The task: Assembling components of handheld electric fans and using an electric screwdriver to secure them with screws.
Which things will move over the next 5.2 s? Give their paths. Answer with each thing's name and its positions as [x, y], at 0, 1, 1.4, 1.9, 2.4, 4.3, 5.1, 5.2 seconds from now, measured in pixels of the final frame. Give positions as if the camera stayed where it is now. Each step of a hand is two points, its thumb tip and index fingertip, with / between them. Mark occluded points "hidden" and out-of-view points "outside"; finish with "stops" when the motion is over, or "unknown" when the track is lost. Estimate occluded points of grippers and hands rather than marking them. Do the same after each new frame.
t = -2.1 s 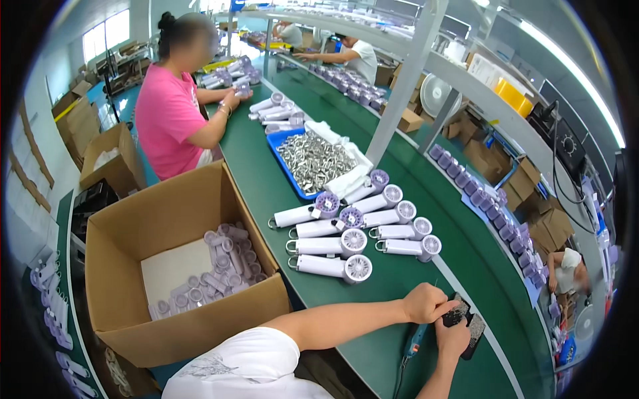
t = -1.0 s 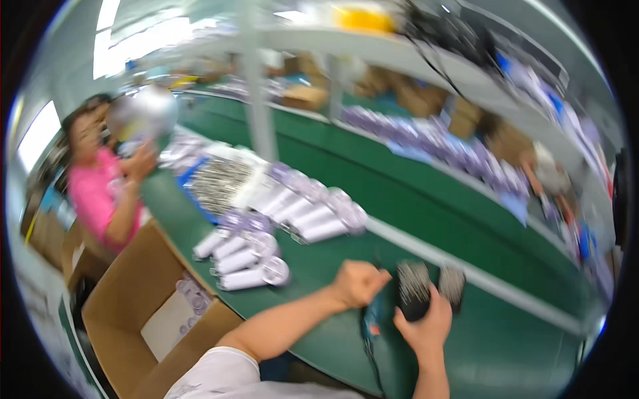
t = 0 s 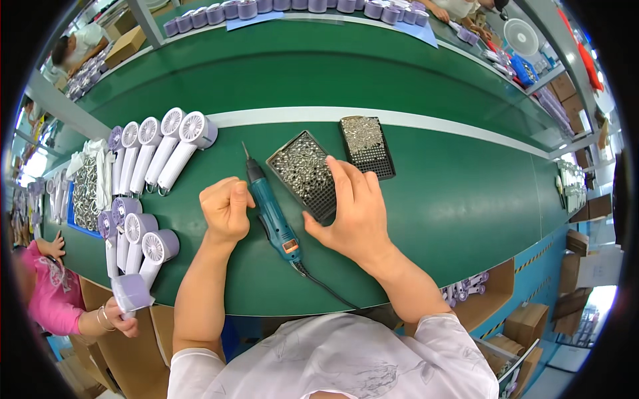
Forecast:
black perforated screw tray: [307, 174] [311, 177] [313, 174] [309, 182] [306, 190] [301, 170] [302, 172] [307, 168]
left hand: [242, 182]/[245, 204] [258, 185]/[259, 207] [255, 182]/[255, 203] [249, 182]/[253, 206] [249, 181]/[252, 205] unknown

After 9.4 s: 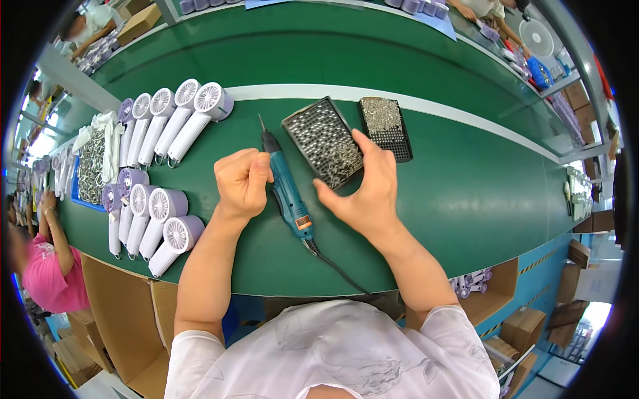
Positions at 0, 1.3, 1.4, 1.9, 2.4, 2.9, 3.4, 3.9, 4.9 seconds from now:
black perforated screw tray: [323, 143] [324, 148] [322, 153] [317, 156] [316, 156] [316, 156] [316, 156] [318, 157] [325, 156]
left hand: [265, 152]/[264, 173] [266, 152]/[266, 172] [267, 152]/[267, 172] [268, 150]/[266, 175] [277, 151]/[271, 173] [272, 153]/[272, 173] [281, 153]/[270, 174] [281, 153]/[270, 174] [273, 154]/[269, 177]
right hand: [325, 179]/[356, 131] [325, 182]/[354, 134] [325, 185]/[353, 137] [324, 190]/[330, 139] [328, 185]/[332, 138] [325, 186]/[329, 139] [323, 189]/[324, 146] [333, 186]/[334, 151] [378, 148]/[375, 135]

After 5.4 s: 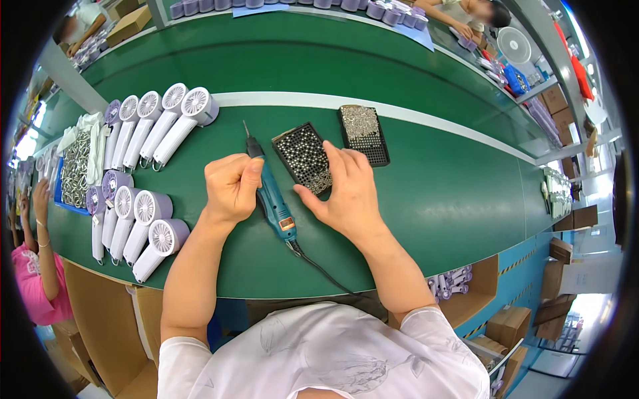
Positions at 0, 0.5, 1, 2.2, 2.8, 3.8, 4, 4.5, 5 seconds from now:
black perforated screw tray: [304, 160] [305, 159] [306, 161] [292, 119] [297, 139] [314, 138] stops
left hand: [258, 157]/[254, 180] [260, 156]/[254, 179] [259, 157]/[255, 180] [303, 205]/[285, 195] [279, 202]/[260, 188] [248, 248]/[246, 207] [238, 257]/[233, 219] [254, 217]/[248, 173] [253, 262]/[239, 220]
right hand: [306, 186]/[331, 142] [312, 186]/[326, 143] [313, 186]/[326, 150] [302, 139]/[294, 100] [309, 140]/[277, 128] [424, 252]/[428, 230] [418, 260]/[422, 236] [415, 268]/[412, 242] [405, 265]/[403, 236]

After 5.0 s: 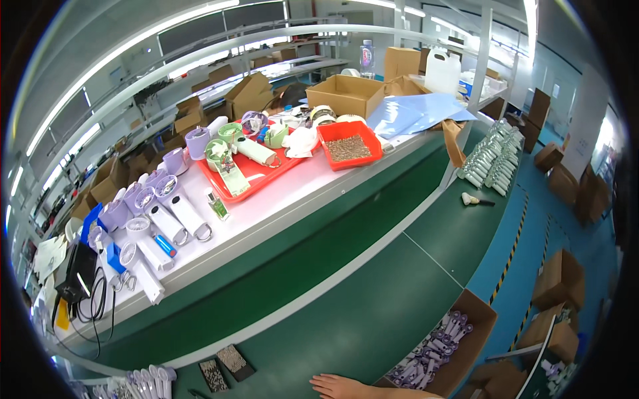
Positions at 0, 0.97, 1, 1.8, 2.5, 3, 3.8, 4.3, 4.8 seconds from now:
red plastic basket of screws: [349, 146] [347, 154] [350, 151] [273, 375] outside outside [253, 397] stops
left hand: outside outside outside outside/[225, 380] outside outside [211, 363]/[208, 359] [212, 353]/[212, 352] [213, 354]/[210, 354]
right hand: outside/[313, 386] [364, 149]/[379, 157] [366, 147]/[380, 158] [312, 359]/[329, 369] outside outside [266, 394]/[259, 390] [265, 390]/[264, 387] [265, 392]/[265, 391]

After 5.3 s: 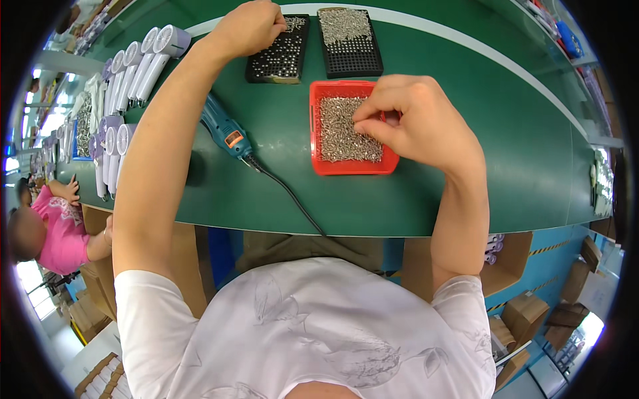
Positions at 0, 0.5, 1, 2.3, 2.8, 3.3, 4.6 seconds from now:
small silver screw: hidden hidden hidden [333, 94] [337, 96] [338, 94] [367, 127]
left hand: [290, 25]/[288, 24] [284, 23]/[272, 27] [278, 19]/[270, 24] [306, 87]/[316, 73] [306, 85]/[316, 71] [306, 86]/[315, 71] [238, 48]/[230, 40]
right hand: [366, 126]/[364, 116] [370, 116]/[361, 107] [370, 114]/[366, 108] [349, 97]/[345, 83] [349, 100]/[347, 86] [350, 102]/[349, 88] [382, 129]/[379, 122]

